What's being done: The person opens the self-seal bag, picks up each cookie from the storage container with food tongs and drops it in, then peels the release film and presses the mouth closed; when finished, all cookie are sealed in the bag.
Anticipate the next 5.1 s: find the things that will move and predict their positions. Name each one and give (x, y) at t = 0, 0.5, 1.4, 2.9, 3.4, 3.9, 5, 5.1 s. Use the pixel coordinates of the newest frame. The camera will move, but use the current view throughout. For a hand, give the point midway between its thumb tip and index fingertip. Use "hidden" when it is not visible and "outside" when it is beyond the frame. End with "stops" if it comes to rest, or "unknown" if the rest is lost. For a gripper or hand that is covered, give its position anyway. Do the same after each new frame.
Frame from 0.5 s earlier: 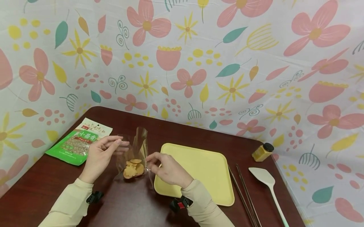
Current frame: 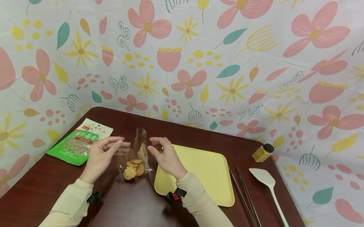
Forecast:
right hand: (154, 144) (152, 143) (159, 142) (161, 140) stops

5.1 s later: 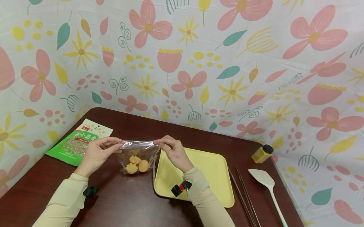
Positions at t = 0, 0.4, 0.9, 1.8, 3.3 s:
right hand: (162, 143) (161, 144) (161, 142) (159, 144) (171, 146)

